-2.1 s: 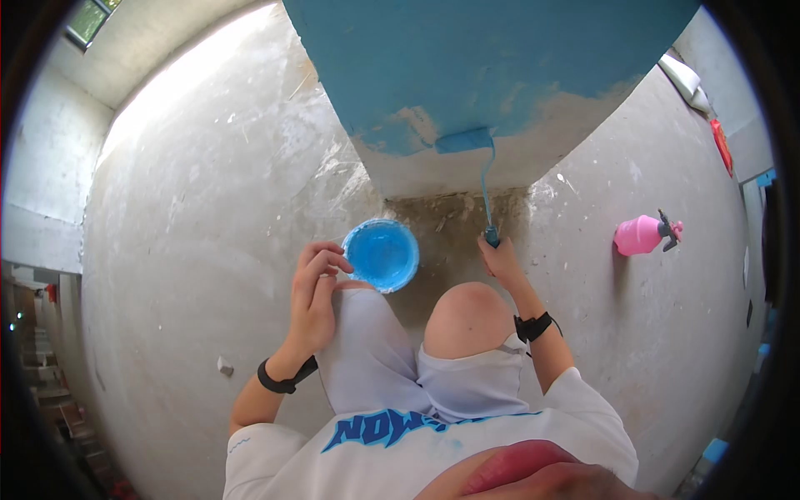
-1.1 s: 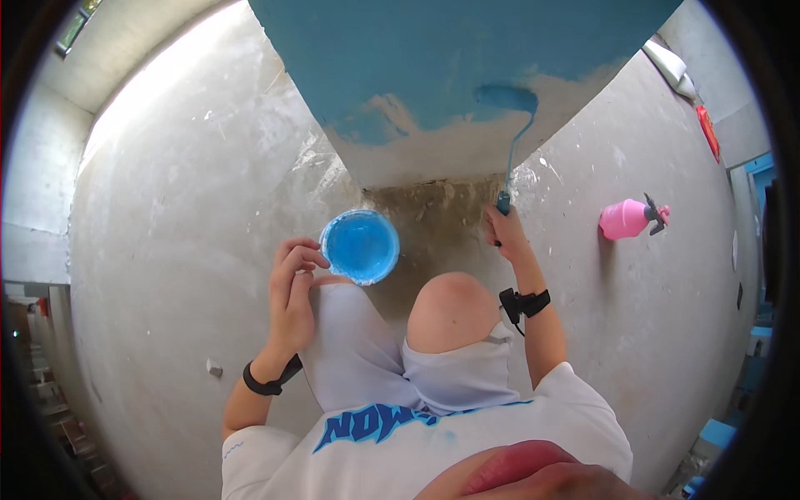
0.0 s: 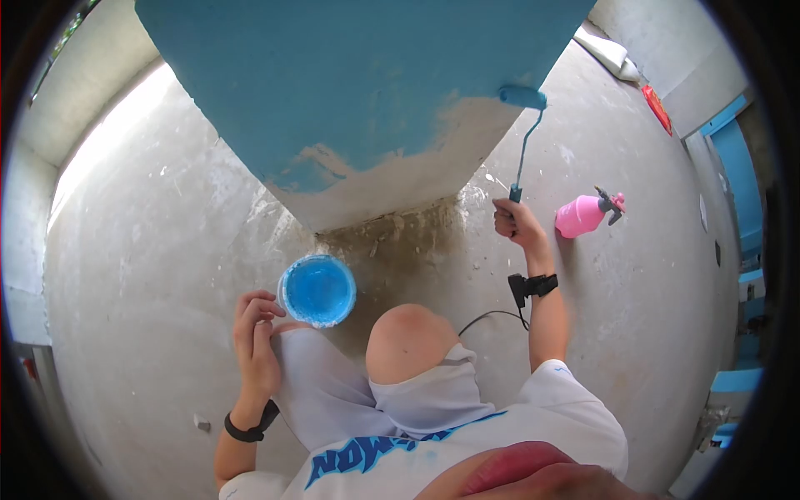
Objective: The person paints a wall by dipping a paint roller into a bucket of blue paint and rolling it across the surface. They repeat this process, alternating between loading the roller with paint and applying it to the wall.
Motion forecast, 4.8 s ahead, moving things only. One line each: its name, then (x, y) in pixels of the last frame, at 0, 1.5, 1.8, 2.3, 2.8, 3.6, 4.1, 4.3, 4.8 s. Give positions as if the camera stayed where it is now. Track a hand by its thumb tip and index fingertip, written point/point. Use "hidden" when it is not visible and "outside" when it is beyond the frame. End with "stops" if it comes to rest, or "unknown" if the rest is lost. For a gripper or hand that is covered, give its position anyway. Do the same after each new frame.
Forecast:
blue paint roller: (526, 137) (511, 169) (568, 139) (536, 144) (576, 126) (534, 134) (545, 112) (499, 166) (473, 203)
left hand: (265, 323)/(278, 319) (268, 326)/(281, 319) (264, 324)/(278, 318) (268, 322)/(282, 315) (269, 320)/(283, 315) (270, 316)/(284, 311) (273, 319)/(286, 313) (274, 323)/(288, 317) (268, 347)/(280, 337)
right hand: (496, 200)/(511, 212) (500, 222)/(506, 236) (544, 201)/(555, 217) (521, 199)/(525, 216) (553, 191)/(560, 208) (504, 186)/(505, 203) (512, 164)/(513, 183) (483, 210)/(483, 228) (478, 254)/(482, 263)

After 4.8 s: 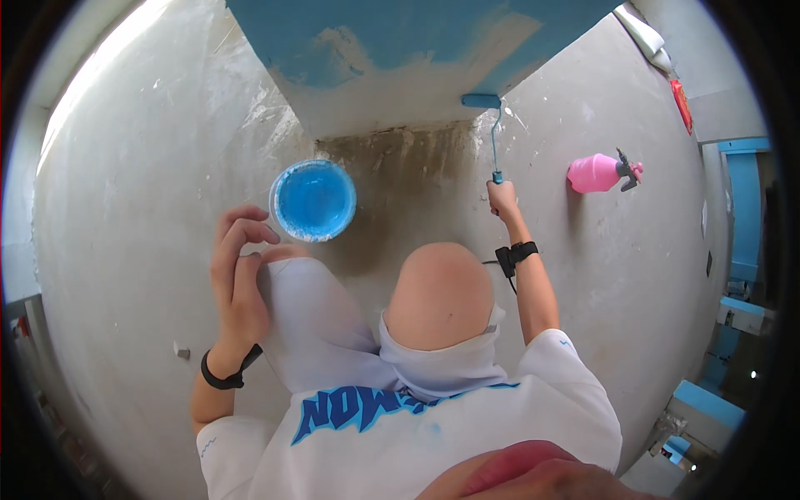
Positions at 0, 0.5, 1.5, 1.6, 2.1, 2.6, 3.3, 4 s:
blue paint roller: (492, 131) (403, 178) (325, 194) (326, 196) (320, 192) (321, 193) (325, 198) (314, 207)
left hand: (252, 258)/(268, 246) (243, 279)/(254, 265) (245, 272)/(255, 256) (250, 270)/(261, 253) (240, 273)/(252, 257) (234, 270)/(245, 256) (232, 278)/(243, 261) (231, 276)/(235, 245)
right hand: (489, 184)/(493, 195) (447, 225)/(466, 235) (362, 194)/(362, 195) (367, 207)/(370, 206) (351, 187)/(348, 186) (354, 196)/(351, 196) (350, 192)/(342, 188) (332, 194)/(328, 194)

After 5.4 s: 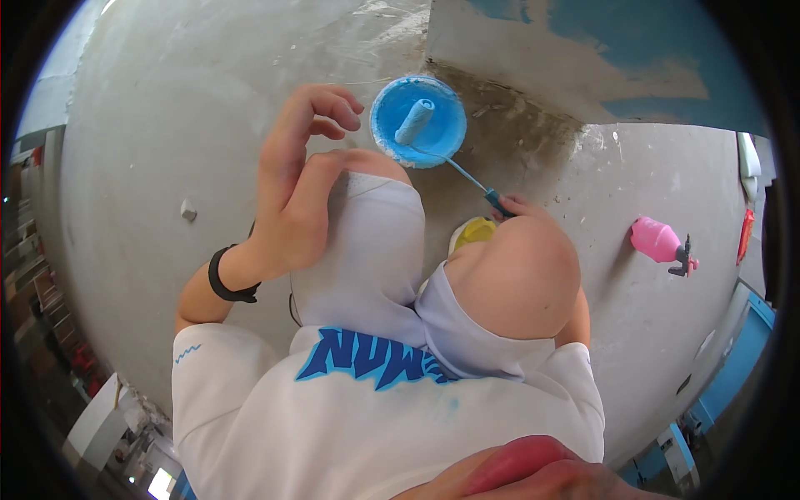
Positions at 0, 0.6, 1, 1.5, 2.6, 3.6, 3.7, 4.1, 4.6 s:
blue paint roller: (438, 155) (587, 98) (720, 157) (643, 145) (614, 157) (746, 177) (739, 172) (644, 143) (636, 139)
left hand: (328, 160)/(352, 125) (328, 155)/(350, 122) (338, 146)/(363, 121) (351, 146)/(377, 126) (349, 149)/(374, 127) (349, 146)/(371, 126) (349, 144)/(372, 125) (353, 143)/(376, 123) (340, 150)/(367, 129)
right hand: (499, 197)/(492, 208) (571, 187)/(562, 197) (676, 209)/(666, 218) (603, 185)/(594, 205) (587, 195)/(584, 211) (690, 187)/(682, 204) (681, 182)/(670, 198) (600, 179)/(592, 197) (592, 181)/(585, 197)

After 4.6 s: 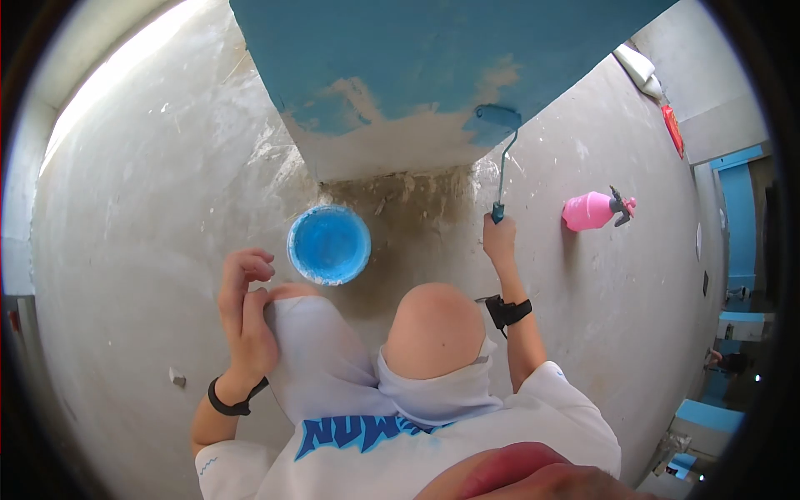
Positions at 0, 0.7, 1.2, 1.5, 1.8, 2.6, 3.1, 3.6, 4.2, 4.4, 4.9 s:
blue paint roller: (505, 152) (527, 119) (464, 171) (499, 133) (548, 89) (478, 162) (625, 100) (578, 99) (494, 164) (507, 154) (533, 80)
right hand: (488, 213)/(490, 229) (493, 179)/(494, 193) (454, 228)/(459, 241) (472, 196)/(473, 211) (508, 152)/(505, 172) (465, 226)/(467, 242) (606, 165)/(580, 169) (558, 160)/(542, 175) (490, 222)/(484, 239) (492, 218)/(484, 237) (498, 149)/(490, 170)

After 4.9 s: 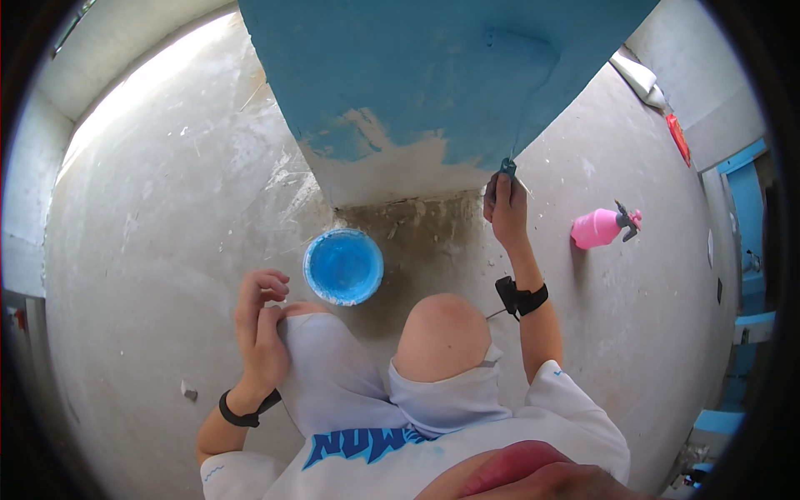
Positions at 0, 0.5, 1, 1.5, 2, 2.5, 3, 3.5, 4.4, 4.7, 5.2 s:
blue paint roller: (530, 102) (520, 117) (478, 159) (486, 129) (465, 123) (439, 184) (478, 97) (444, 164) (375, 268) (357, 269) (351, 261)
left hand: (272, 311)/(282, 293) (275, 308)/(285, 289) (276, 302)/(285, 285) (279, 304)/(287, 287) (282, 299)/(291, 282) (279, 306)/(288, 288) (275, 309)/(285, 292) (271, 314)/(279, 295) (295, 262)/(291, 257) (306, 260)/(304, 255) (303, 255)/(298, 253)
right hand: (500, 173)/(493, 192) (483, 182)/(470, 199) (458, 220)/(452, 240) (459, 198)/(453, 217) (437, 196)/(434, 216) (428, 244)/(429, 256) (455, 158)/(452, 177) (434, 234)/(434, 249) (428, 288)/(452, 297) (399, 279)/(422, 277) (383, 253)/(394, 244)

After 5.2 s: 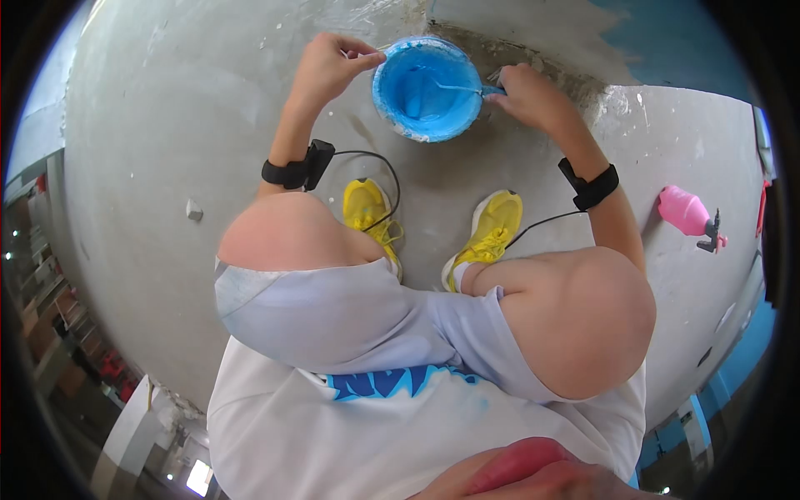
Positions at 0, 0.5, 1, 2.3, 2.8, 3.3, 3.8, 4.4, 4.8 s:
blue paint roller: (442, 87) (451, 98) (444, 89) (456, 108) (449, 114) (440, 102) (441, 101) (436, 79) (439, 85)
left hand: (379, 58)/(371, 55) (382, 60)/(372, 56) (389, 56)/(380, 52) (405, 60)/(394, 56) stops
right hand: (490, 94)/(507, 90) (501, 97)/(499, 95) (483, 107)/(501, 108) (489, 93)/(518, 107) (507, 122)/(516, 111) (474, 96)/(474, 84) (485, 83)/(473, 75) (457, 66)/(465, 50) (446, 63)/(494, 69)

